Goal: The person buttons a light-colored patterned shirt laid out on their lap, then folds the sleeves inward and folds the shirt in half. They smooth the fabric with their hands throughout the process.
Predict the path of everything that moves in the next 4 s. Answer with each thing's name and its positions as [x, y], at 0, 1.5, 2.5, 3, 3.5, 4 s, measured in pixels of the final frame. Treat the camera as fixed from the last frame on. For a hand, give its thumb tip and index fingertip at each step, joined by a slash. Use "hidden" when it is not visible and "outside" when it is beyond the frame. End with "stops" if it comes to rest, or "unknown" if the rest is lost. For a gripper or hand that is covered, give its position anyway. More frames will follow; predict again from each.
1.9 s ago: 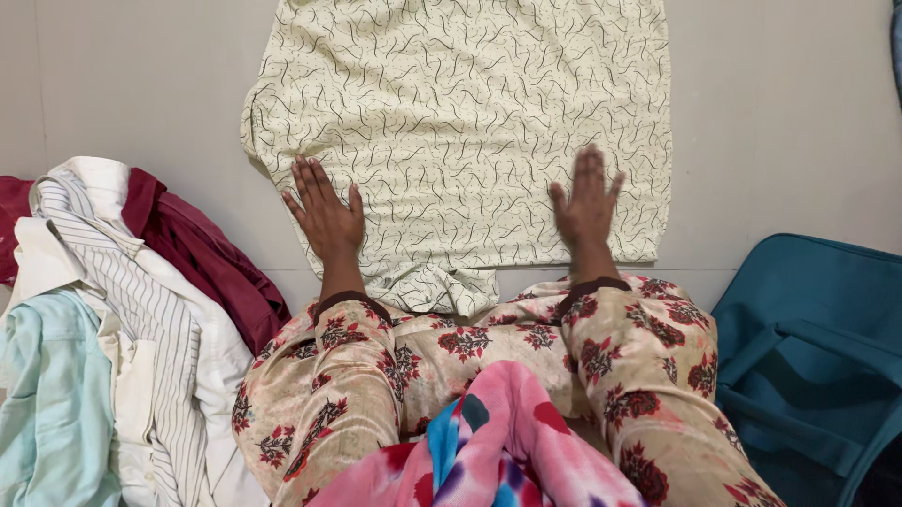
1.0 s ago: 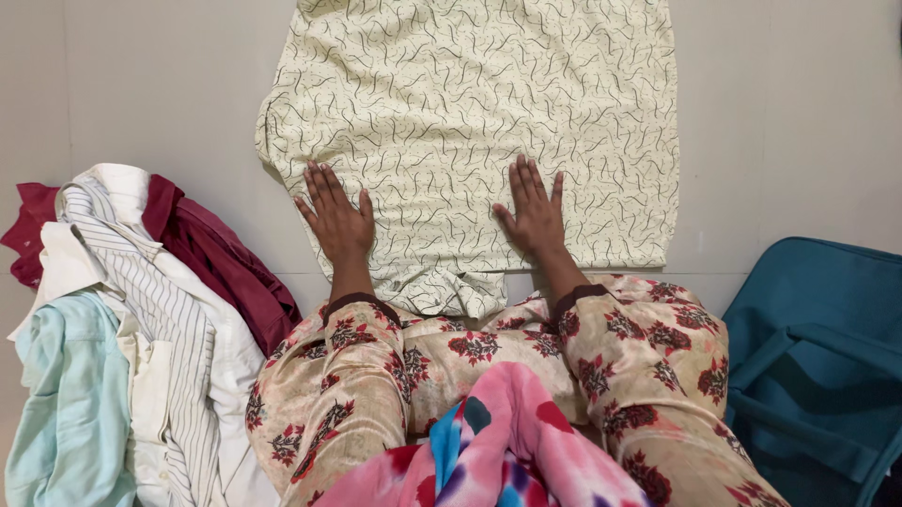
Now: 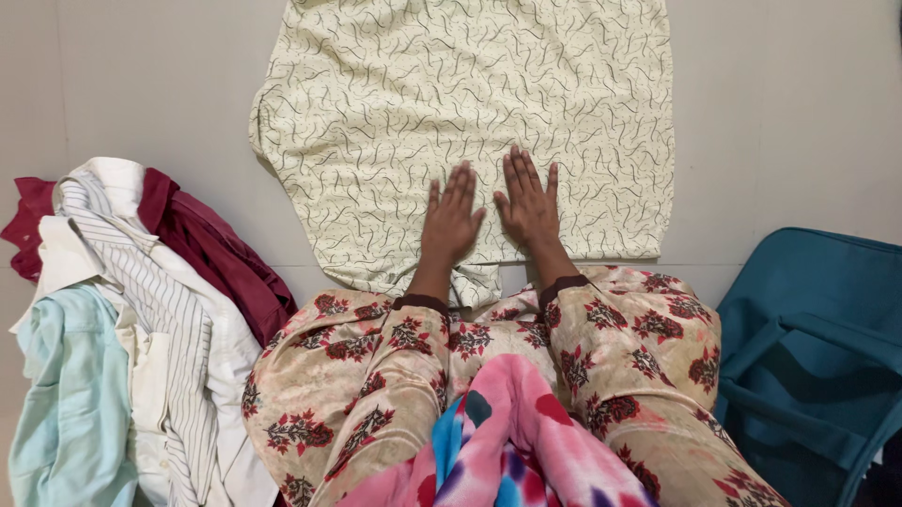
left hand: [486, 208]/[471, 171] [347, 198]/[312, 178] [384, 206]/[345, 184] [368, 222]/[351, 217] [367, 236]/[357, 229] [368, 240]/[355, 231]
right hand: [496, 191]/[508, 155] [591, 184]/[631, 164] [569, 192]/[614, 172] [572, 207]/[611, 185] [568, 231]/[598, 210] [566, 241]/[604, 216]

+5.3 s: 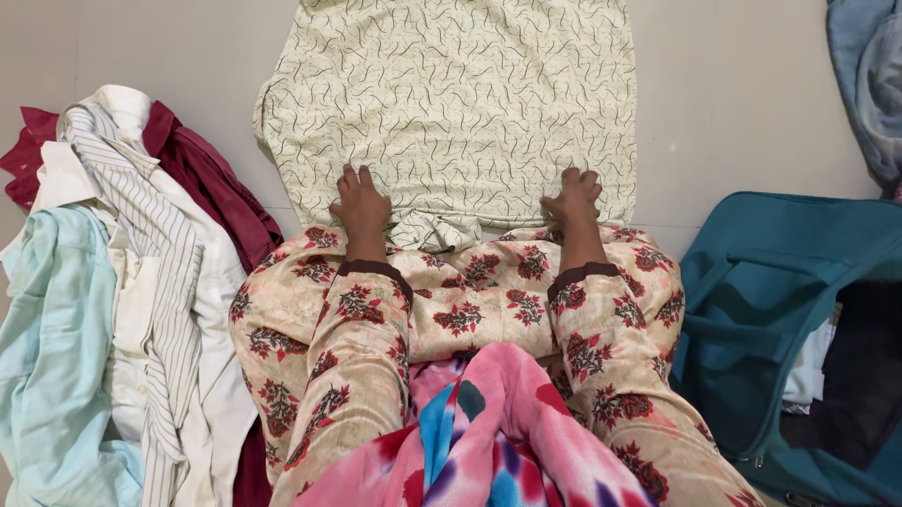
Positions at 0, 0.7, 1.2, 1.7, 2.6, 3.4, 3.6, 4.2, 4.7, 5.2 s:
cream shirt with black squiggle pattern: [452, 99] [452, 95] [452, 96] [447, 77] stops
left hand: [385, 200]/[363, 168] [413, 151]/[413, 122] [439, 136]/[423, 96] [435, 129]/[420, 89] stops
right hand: [542, 202]/[566, 174] [483, 148]/[489, 123] [444, 139]/[450, 103] [490, 116]/[517, 77] [619, 100]/[656, 79] [627, 92]/[632, 83] [596, 100]/[593, 87] [629, 82]/[635, 66] [643, 83]/[646, 82] [656, 85]/[658, 83]

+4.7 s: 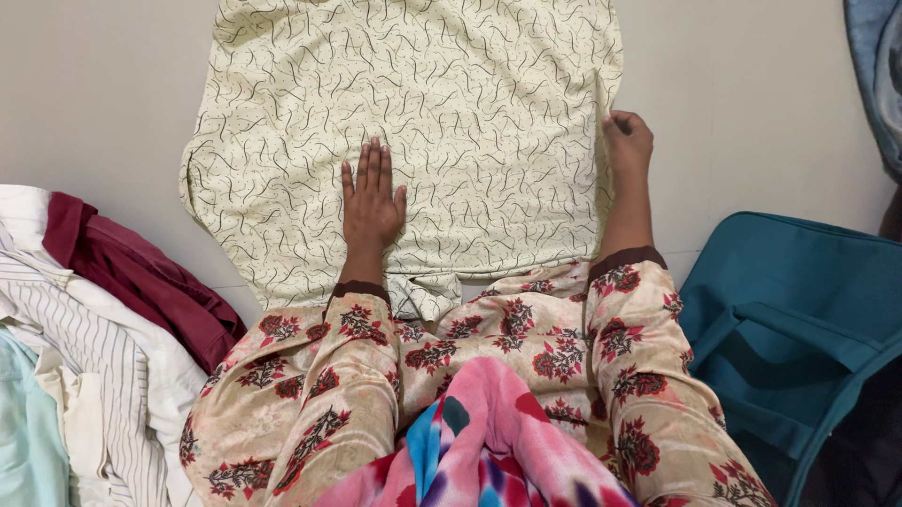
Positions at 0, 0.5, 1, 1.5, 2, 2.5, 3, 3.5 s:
right hand: [606, 118]/[608, 116] [618, 120]/[620, 117] [639, 117]/[645, 114] [631, 129]/[646, 109] [411, 183]/[416, 144] [482, 155]/[506, 114] [584, 138]/[613, 112] [568, 137]/[571, 122]

